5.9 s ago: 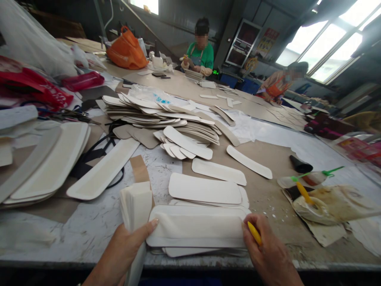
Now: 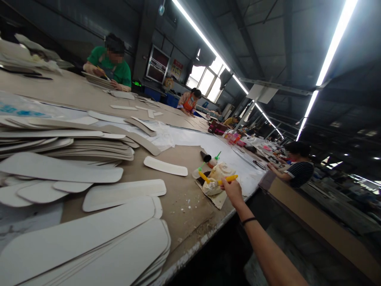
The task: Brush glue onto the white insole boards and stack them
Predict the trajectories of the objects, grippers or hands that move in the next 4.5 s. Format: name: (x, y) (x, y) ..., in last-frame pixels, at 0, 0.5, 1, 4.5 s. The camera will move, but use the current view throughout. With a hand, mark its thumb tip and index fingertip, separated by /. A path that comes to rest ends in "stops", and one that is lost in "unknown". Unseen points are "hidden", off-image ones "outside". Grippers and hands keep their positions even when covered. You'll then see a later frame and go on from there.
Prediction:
yellow-handled glue brush: (225, 181) (225, 195) outside outside
right hand: (221, 176)/(223, 177) (218, 189)/(221, 194) outside unknown

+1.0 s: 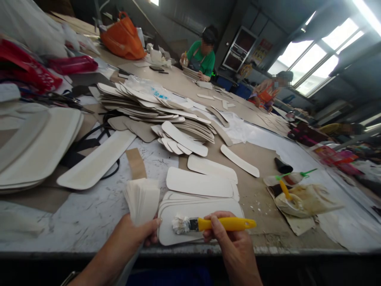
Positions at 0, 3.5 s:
yellow-handled glue brush: (214, 225) (194, 218)
bundle of white strips: (142, 208) (145, 217)
left hand: (164, 217)/(159, 229) (171, 228)/(168, 229)
right hand: (212, 215)/(209, 220) (173, 214)/(172, 225)

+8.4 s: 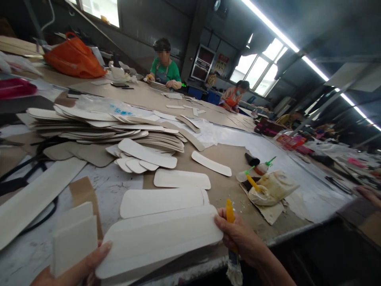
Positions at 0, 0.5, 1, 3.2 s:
yellow-handled glue brush: (232, 238) (228, 185) (232, 185) (194, 247)
bundle of white strips: hidden hidden (79, 231) (71, 264)
white insole board: (160, 239) (193, 174) (181, 179) (181, 179)
right hand: (214, 214)/(220, 223) (215, 172)/(223, 176) (222, 170)/(222, 180) (185, 237)/(185, 248)

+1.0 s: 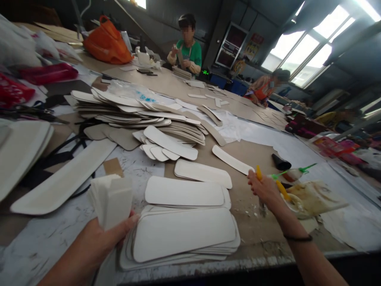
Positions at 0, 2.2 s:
yellow-handled glue brush: (260, 189) (221, 253)
bundle of white strips: (112, 208) (105, 235)
left hand: (140, 212)/(134, 218) (134, 242)/(122, 265)
right hand: (249, 170)/(247, 181) (212, 240)/(210, 250)

